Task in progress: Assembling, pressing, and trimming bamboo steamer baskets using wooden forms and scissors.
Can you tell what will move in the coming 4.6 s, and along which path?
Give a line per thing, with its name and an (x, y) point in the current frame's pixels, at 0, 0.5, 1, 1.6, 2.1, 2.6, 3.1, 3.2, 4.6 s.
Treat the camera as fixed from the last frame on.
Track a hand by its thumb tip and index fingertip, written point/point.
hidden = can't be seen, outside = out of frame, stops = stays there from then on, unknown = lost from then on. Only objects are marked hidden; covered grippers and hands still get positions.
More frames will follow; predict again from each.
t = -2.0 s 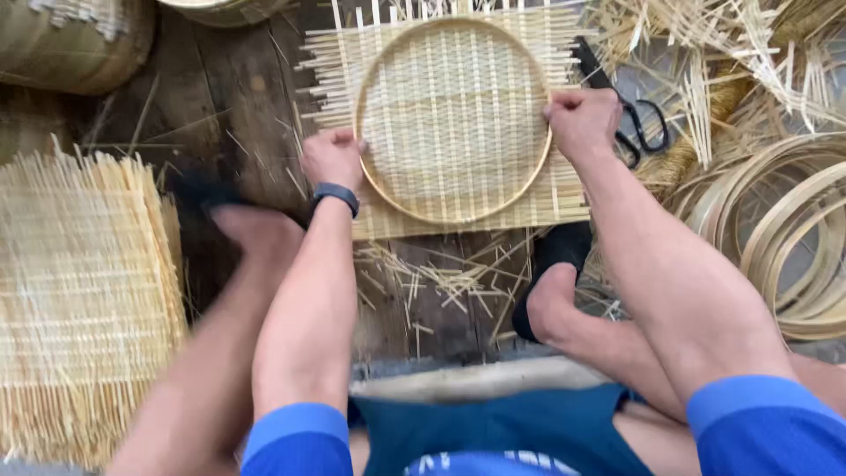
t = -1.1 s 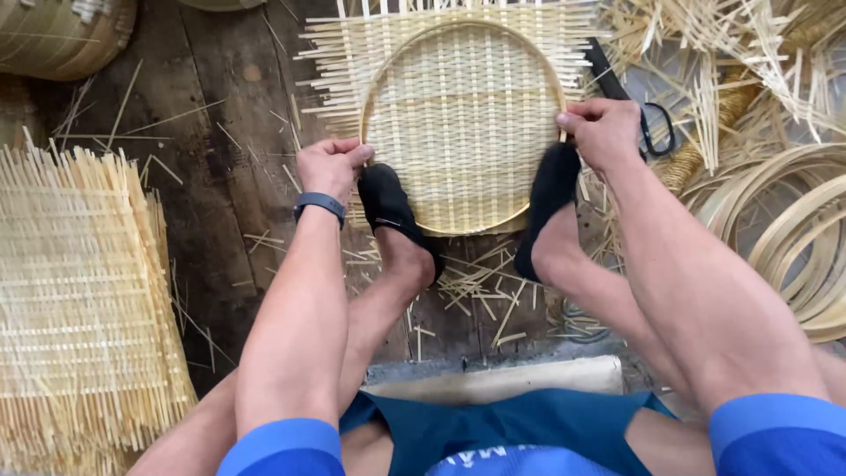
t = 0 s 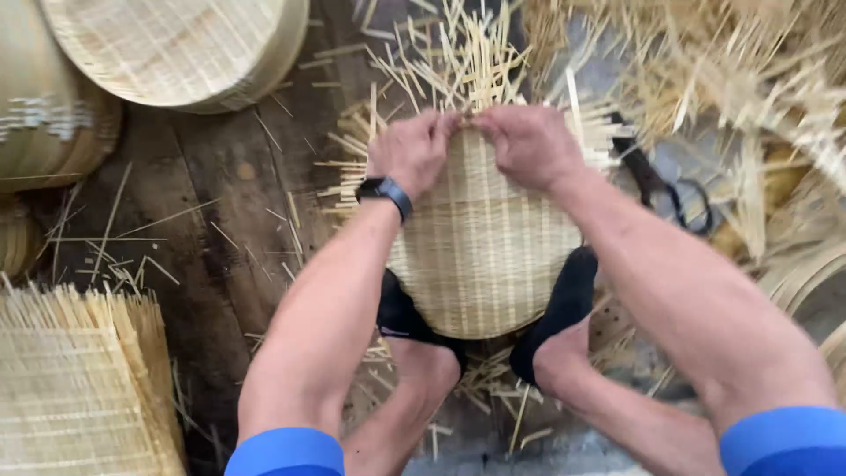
thin bamboo hoop: (473, 227) (478, 222) (469, 237) (451, 214) (471, 220) (468, 259) (486, 262) (482, 274) (454, 262)
woven bamboo mat: (473, 222) (479, 223) (469, 238) (451, 214) (469, 199) (468, 253) (486, 262) (479, 271) (455, 259)
dark round wooden form: hidden hidden hidden hidden hidden (469, 261) (486, 263) (482, 275) (455, 263)
large black scissors: (650, 178) (650, 178) (650, 178) (650, 178) (650, 178) (650, 178) (650, 178) (650, 178) (589, 203)
left hand: (449, 113)/(445, 134) (454, 101)/(431, 127) (369, 150)/(364, 184) (320, 237)/(320, 236) (279, 259)/(304, 242) (370, 241)/(330, 221) (473, 284)/(403, 251) (468, 277)/(412, 246) (497, 269)/(459, 220)
right hand: (480, 126)/(482, 137) (544, 118)/(545, 150) (550, 129)/(547, 166) (664, 244)/(648, 229) (661, 219)/(616, 218) (582, 241)/(604, 211) (492, 264)/(479, 212) (495, 263)/(487, 211) (597, 208)/(622, 193)

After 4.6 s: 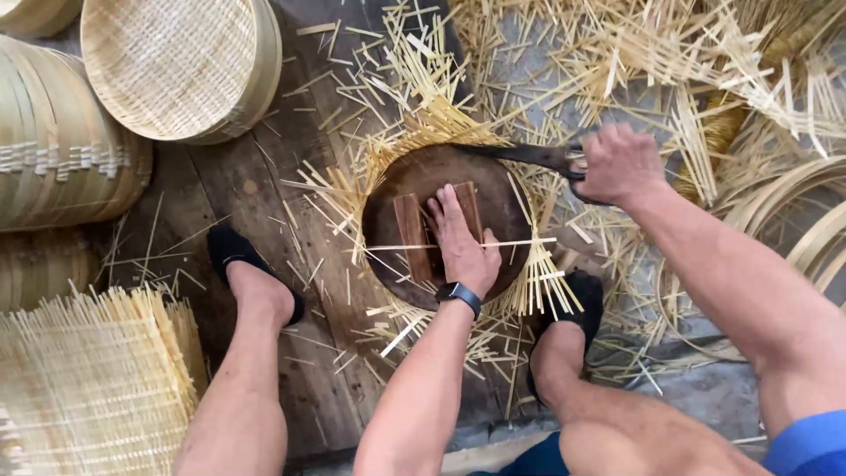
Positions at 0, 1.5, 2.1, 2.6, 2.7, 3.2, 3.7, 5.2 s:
thin bamboo hoop: (447, 227) (452, 240) (452, 240) (447, 232) (452, 233) (458, 233) (462, 234) (455, 250)
dark round wooden form: (447, 227) (452, 240) (451, 240) (446, 232) (451, 233) (457, 233) (462, 234) (455, 250)
large black scissors: (562, 160) (525, 155) (562, 162) (567, 161) (571, 160) (574, 158) (578, 165) (560, 157)
left hand: (487, 232)/(443, 186) (466, 277)/(488, 239) (453, 295)/(476, 272) (500, 247)/(435, 213) (501, 254)/(449, 210) (491, 273)/(461, 210) (479, 277)/(477, 220) (452, 305)/(480, 281)
right hand: (577, 168)/(600, 152) (546, 166)/(560, 143) (572, 169)/(596, 168) (572, 157)/(590, 156) (594, 164)/(612, 160) (592, 165)/(619, 170) (582, 174)/(599, 146) (575, 180)/(597, 140)

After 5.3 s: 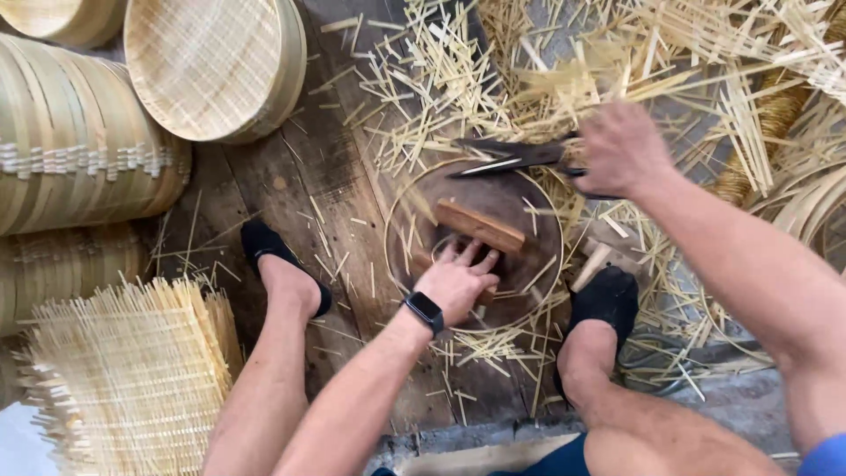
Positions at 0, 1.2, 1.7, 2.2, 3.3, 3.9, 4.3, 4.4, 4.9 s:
thin bamboo hoop: (473, 246) (461, 237) (461, 237) (488, 242) (485, 238) (478, 185) (477, 184) (484, 202) (464, 209)
dark round wooden form: (473, 246) (461, 237) (461, 237) (488, 242) (485, 237) (479, 186) (477, 183) (485, 201) (471, 208)
large black scissors: (553, 153) (635, 119) (580, 124) (638, 101) stops
left hand: (471, 294)/(493, 279) (407, 52)/(402, 68) (382, 156)/(363, 143) (492, 152)/(481, 153) (407, 254)/(402, 257) (449, 270)/(443, 275) (451, 273)/(443, 276) (435, 259)/(422, 260) (391, 220)/(392, 213)
right hand: (581, 174)/(603, 131) (630, 137)/(671, 139) (609, 136)/(628, 134) (556, 200)/(567, 197) (565, 249)/(578, 250) (566, 216)/(568, 214) (564, 218)/(568, 223) (567, 220)/(587, 204) (455, 212)/(488, 184)

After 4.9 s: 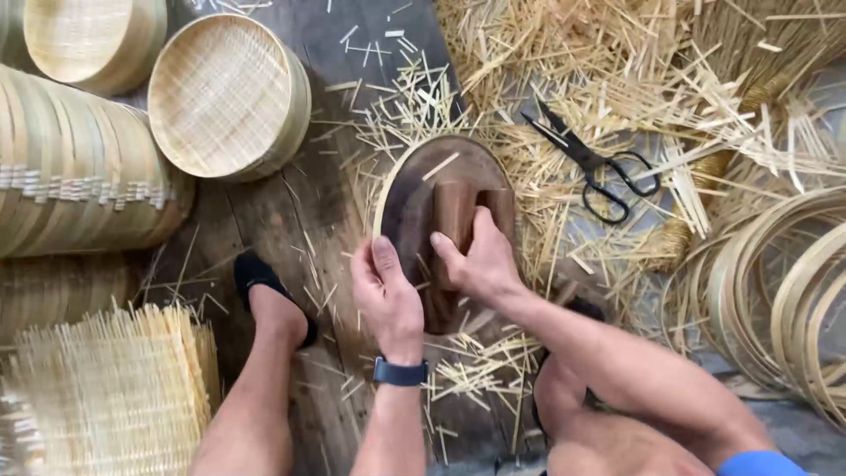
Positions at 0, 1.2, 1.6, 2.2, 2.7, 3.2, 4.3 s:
thin bamboo hoop: (443, 233) (368, 214) (437, 233) (421, 169) (208, 95) (211, 98) (220, 110)
woven bamboo mat: hidden (368, 214) (437, 233) (420, 169) (208, 95) (211, 98) (220, 110)
dark round wooden form: (449, 234) (469, 238) (458, 236) (440, 234) stops
woven bamboo mat: (106, 399) (106, 399) (106, 399) (106, 399) (106, 399) (106, 399) (106, 452)
left hand: (378, 240)/(378, 236) (250, 181)/(268, 227) (351, 193)/(347, 192) (408, 262)/(422, 241) (256, 155)/(263, 138) (261, 160)/(259, 142) (219, 415)/(171, 420)
right hand: (435, 236)/(464, 214) (510, 304)/(496, 283) (536, 318)/(523, 303) (532, 315)/(522, 305) (541, 324)/(530, 314) (538, 318)/(528, 309) (517, 310)/(511, 301)

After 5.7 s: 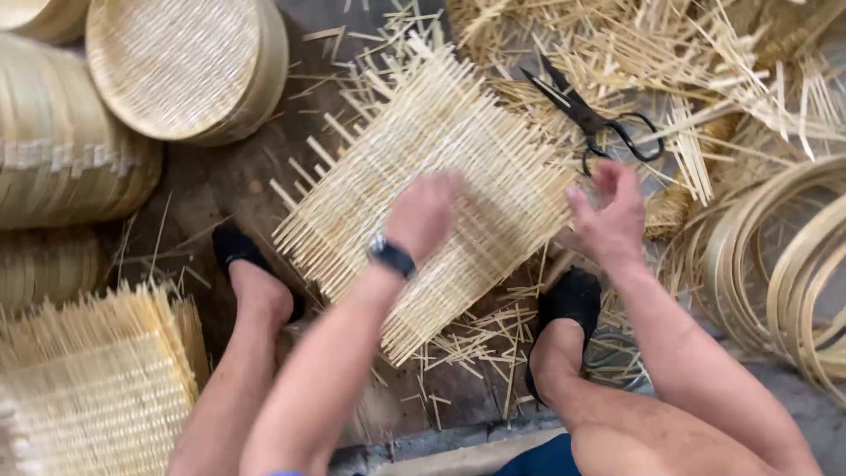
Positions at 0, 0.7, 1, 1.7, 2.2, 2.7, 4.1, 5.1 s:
woven bamboo mat: (426, 205) (431, 204) (423, 199) (419, 212) (450, 231) (448, 202) (415, 190) (431, 199)
left hand: (451, 204)/(459, 186) (450, 182)/(486, 105) (448, 166)/(474, 108) (437, 170)/(459, 101) (387, 271)/(343, 255) (355, 243)/(344, 229) (450, 290)/(450, 285) (396, 229)/(424, 210)
right hand: (563, 193)/(586, 170) (515, 211)/(537, 171) (517, 205)/(547, 175) (509, 199)/(538, 165) (534, 218)/(563, 192) (533, 196)/(547, 184) (739, 242)/(788, 234) (820, 198)/(780, 158)

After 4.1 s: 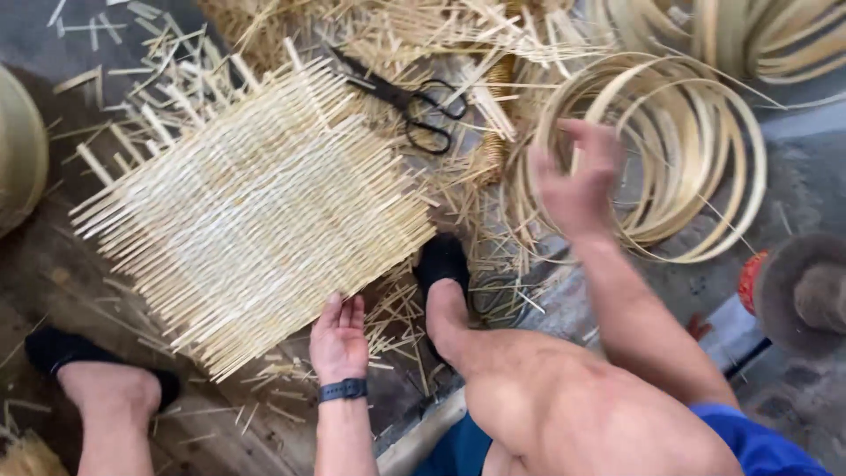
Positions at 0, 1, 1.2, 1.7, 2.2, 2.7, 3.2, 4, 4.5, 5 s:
woven bamboo mat: (258, 216) (264, 219) (264, 219) (264, 219) (264, 219) (264, 219) (264, 219) (264, 219) (283, 212) (267, 208)
thin bamboo hoop: hidden (214, 199) (172, 206) (212, 233) (228, 202) (268, 218) (267, 210) (267, 223) (298, 216) (273, 216)
left hand: (333, 299)/(332, 294) (112, 269)/(139, 235) (42, 309)/(74, 291) (88, 292)/(118, 298) (132, 283)/(135, 266) (194, 284)/(183, 281) (204, 280)/(196, 279) (181, 239)/(158, 231) (205, 148)/(207, 144) (194, 138)/(203, 141)
right hand: (534, 153)/(561, 133) (440, 84)/(410, 60) (312, 2)/(300, 38) (290, 107)/(280, 106) (327, 136)/(320, 121) (345, 155)/(348, 139) (346, 154)/(353, 142) (316, 228)/(304, 176) (312, 315)/(276, 270) (218, 147)/(192, 122)

